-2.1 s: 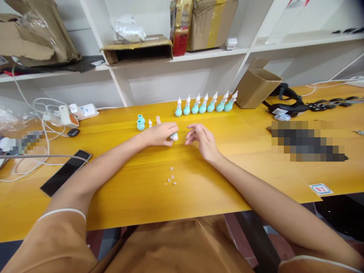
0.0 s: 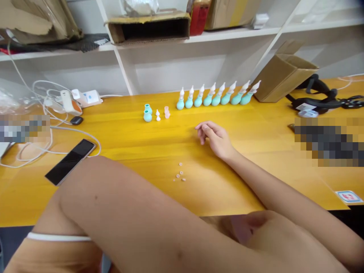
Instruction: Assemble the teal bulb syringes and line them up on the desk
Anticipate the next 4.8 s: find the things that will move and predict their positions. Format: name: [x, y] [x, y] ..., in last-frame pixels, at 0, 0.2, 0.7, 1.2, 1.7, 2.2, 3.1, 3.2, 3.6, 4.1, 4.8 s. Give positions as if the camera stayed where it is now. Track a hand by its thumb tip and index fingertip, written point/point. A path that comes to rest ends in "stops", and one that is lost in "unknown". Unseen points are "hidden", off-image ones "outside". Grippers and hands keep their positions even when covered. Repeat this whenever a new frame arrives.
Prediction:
white nozzle tip: [158, 118] [158, 118] [158, 118] [158, 119] [159, 119] [164, 123] [178, 133] [184, 142] [186, 145] [188, 149] hidden
right hand: [201, 124]/[197, 131] [199, 126]/[195, 132] [197, 129]/[196, 134] [192, 133]/[193, 134] [193, 133]/[193, 135] [193, 134]/[192, 136] [188, 140]/[187, 135] [185, 148]/[184, 140] [183, 158]/[186, 157] [182, 156]/[180, 150] [186, 155]/[187, 152]

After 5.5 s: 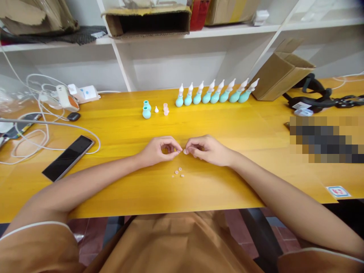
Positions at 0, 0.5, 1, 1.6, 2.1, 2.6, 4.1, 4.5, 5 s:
left hand: [179, 155]/[181, 153] [180, 151]/[178, 149] [181, 150]/[176, 148] [182, 151]/[178, 149] [181, 153]/[179, 149] [181, 152]/[178, 149] [183, 153]/[177, 150] [166, 129]/[168, 127] [167, 111]/[168, 109]
right hand: [187, 152]/[188, 155] [188, 141]/[191, 149] [184, 148]/[188, 151] [183, 149]/[186, 146] [183, 149]/[185, 147] [183, 149]/[185, 147] [183, 153]/[184, 150] [182, 146]/[185, 143] [183, 146]/[185, 142]

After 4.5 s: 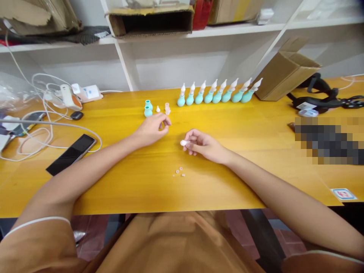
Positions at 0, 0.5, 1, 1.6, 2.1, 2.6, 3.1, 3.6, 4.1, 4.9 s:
white nozzle tip: [184, 143] [186, 142] [185, 143] [185, 146] [187, 146] stops
translucent pink connector tube: [168, 111] [170, 111] [172, 116] [172, 146] [174, 150] [173, 152] [172, 152] [173, 152] [175, 153] [176, 154]
small translucent ring: [181, 168] [181, 168] [181, 168] [181, 168] [181, 168] [181, 168] [179, 166] [177, 161] [177, 152] hidden
left hand: [168, 128]/[170, 127] [169, 111]/[170, 109] [169, 117]/[169, 115] [170, 149]/[169, 145] [172, 152]/[171, 150] [172, 155]/[170, 152] [172, 154]/[171, 152] [173, 155]/[172, 151] [175, 157]/[173, 154] [178, 158]/[172, 156]
right hand: [183, 146]/[187, 142] [185, 146]/[187, 142] [184, 146]/[187, 143] [187, 148]/[187, 147] [190, 148]/[188, 144] [184, 169]/[180, 173] [184, 168]/[182, 169] [181, 163]/[179, 164] [180, 154]/[177, 154] [182, 156]/[175, 155]

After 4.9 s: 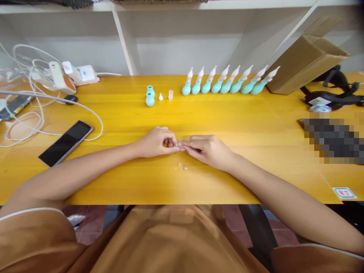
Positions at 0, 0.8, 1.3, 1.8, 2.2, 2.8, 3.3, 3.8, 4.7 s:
translucent pink connector tube: [179, 146] [180, 146] [181, 146] [180, 146] [175, 140] [174, 139] [179, 142] [179, 142] [178, 145]
left hand: [180, 150]/[174, 148] [179, 150]/[174, 148] [180, 150]/[175, 148] [180, 150]/[175, 148] [173, 143]/[172, 140] [175, 144]/[169, 137] [180, 145]/[178, 143] [181, 145]/[177, 142] [181, 148]/[176, 145]
right hand: [184, 148]/[177, 147] [188, 143]/[180, 141] [188, 145]/[178, 145] [188, 146]/[178, 148] [196, 136]/[193, 133] [189, 146]/[188, 142] [187, 144]/[187, 141] [187, 145]/[185, 140] [186, 145]/[184, 141]

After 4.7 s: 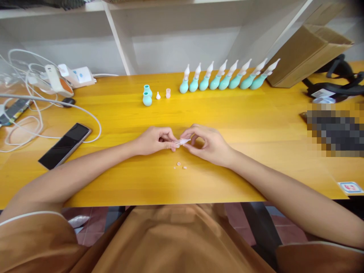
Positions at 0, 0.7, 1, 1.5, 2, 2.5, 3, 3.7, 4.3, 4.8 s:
white nozzle tip: [184, 141] [183, 141] [183, 141] [184, 138] [181, 139] [181, 137] [182, 138] [192, 142] [186, 135] [192, 131]
translucent pink connector tube: [176, 144] [175, 144] [176, 144] [176, 140] [174, 140] [175, 139] [177, 140] [184, 146] [178, 135] [182, 133]
teal rubber bulb: [147, 100] [147, 100] [147, 100] [147, 100] [147, 100] [147, 100] [147, 100] [147, 100] [147, 99] [167, 131]
left hand: [179, 147]/[174, 144] [177, 147]/[174, 144] [177, 148]/[174, 144] [180, 143]/[176, 140] [178, 135]/[174, 136] [179, 136]/[173, 136] [179, 139]/[173, 138] [168, 136]/[171, 139] [145, 109]/[150, 104] [166, 136]/[172, 126]
right hand: [185, 144]/[182, 140] [182, 145]/[181, 140] [182, 145]/[181, 141] [184, 145]/[179, 134] [192, 145]/[185, 147] [191, 141]/[183, 145] [186, 146]/[182, 152] [190, 134]/[201, 151] [188, 134]/[190, 147] [196, 127]/[201, 144]

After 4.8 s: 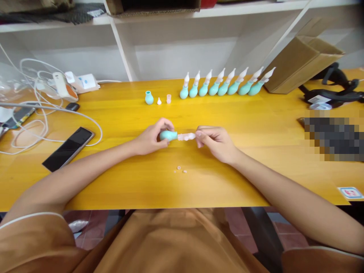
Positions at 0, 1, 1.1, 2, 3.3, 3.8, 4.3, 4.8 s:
white nozzle tip: [192, 136] [184, 137] [184, 137] [189, 142] [187, 143] [186, 145] stops
translucent pink connector tube: [183, 137] [177, 138] [176, 138] [180, 141] [179, 141] [178, 144] stops
teal rubber bulb: [168, 136] [164, 137] [163, 136] [166, 140] [166, 141] [166, 144] stops
left hand: [166, 140]/[173, 130] [173, 139]/[173, 138] [173, 139]/[173, 138] [170, 145]/[172, 136] [169, 145]/[172, 138] [168, 148]/[172, 141] stops
right hand: [196, 132]/[200, 149] [185, 148]/[194, 147] [185, 149]/[195, 146] [188, 148]/[189, 142] [185, 148]/[186, 143] [186, 149]/[185, 145] stops

